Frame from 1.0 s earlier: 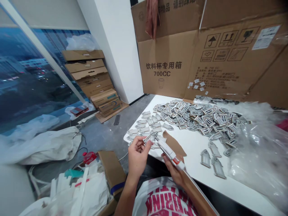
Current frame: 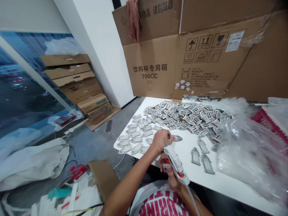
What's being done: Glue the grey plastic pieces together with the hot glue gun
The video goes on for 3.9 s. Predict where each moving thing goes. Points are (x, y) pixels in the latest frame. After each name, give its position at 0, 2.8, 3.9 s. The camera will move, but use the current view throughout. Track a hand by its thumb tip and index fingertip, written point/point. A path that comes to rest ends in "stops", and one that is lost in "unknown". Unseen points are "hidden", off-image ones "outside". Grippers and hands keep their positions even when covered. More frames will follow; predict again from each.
white hot glue gun: (175, 163) hidden (161, 159)
grey arch-shaped plastic piece: (195, 156) (139, 145) (139, 145)
left hand: (175, 136)/(171, 135) (140, 147)/(139, 142) (141, 148)/(140, 142)

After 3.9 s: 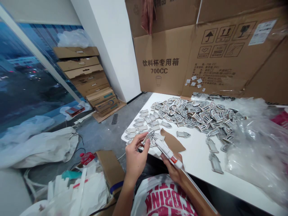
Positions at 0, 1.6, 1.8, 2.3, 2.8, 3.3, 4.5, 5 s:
white hot glue gun: (167, 152) hidden (184, 143) (176, 146) (168, 150) stops
grey arch-shaped plastic piece: (148, 137) (135, 133) (118, 133) (141, 136) (142, 139) (142, 142) stops
left hand: (149, 139)/(149, 134) (134, 136)/(131, 134) (118, 135)/(119, 133) (140, 136)/(136, 134) (145, 138)/(143, 133) (147, 139)/(146, 136) stops

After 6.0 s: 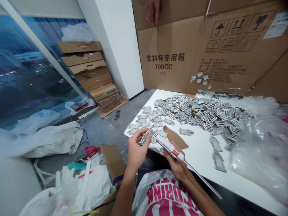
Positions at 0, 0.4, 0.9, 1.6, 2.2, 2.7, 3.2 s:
grey arch-shaped plastic piece: (145, 137) (145, 137) (145, 137) (144, 138) (144, 138) (145, 137) (136, 134)
left hand: (151, 135)/(150, 131) (151, 135)/(149, 131) (151, 135)/(149, 131) (151, 135)/(149, 131) (151, 135)/(150, 131) (151, 135)/(150, 131) (140, 131)/(136, 127)

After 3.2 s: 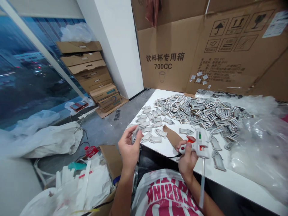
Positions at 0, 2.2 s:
grey arch-shaped plastic piece: (136, 134) (127, 96)
left hand: (140, 131)/(136, 127) (133, 99)/(130, 94)

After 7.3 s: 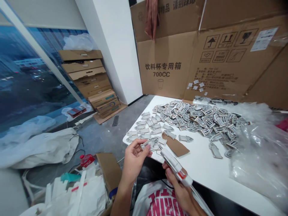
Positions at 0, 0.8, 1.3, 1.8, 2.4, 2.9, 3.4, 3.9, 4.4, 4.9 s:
white hot glue gun: (175, 164) (173, 164) (173, 165) (173, 165) (173, 166) (172, 166) (171, 167) stops
grey arch-shaped plastic piece: (151, 143) (152, 144) (151, 145) (151, 145) (152, 146) (145, 143) (146, 149) stops

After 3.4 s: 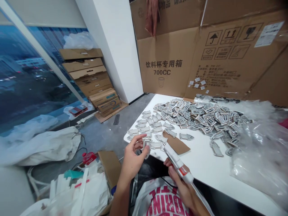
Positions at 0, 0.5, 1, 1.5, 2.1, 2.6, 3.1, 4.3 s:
white hot glue gun: (171, 164) (170, 165) (170, 165) (169, 165) (170, 165) (230, 164) (196, 153) (179, 161)
grey arch-shaped plastic piece: (146, 147) (147, 146) (147, 147) (147, 147) (147, 146) (140, 146) (137, 145) (142, 147)
left hand: (149, 145)/(148, 136) (151, 146)/(151, 139) (152, 146)/(152, 139) (153, 146)/(152, 139) (152, 146)/(152, 139) (147, 145)/(146, 138) (142, 144)/(141, 138) (147, 145)/(147, 140)

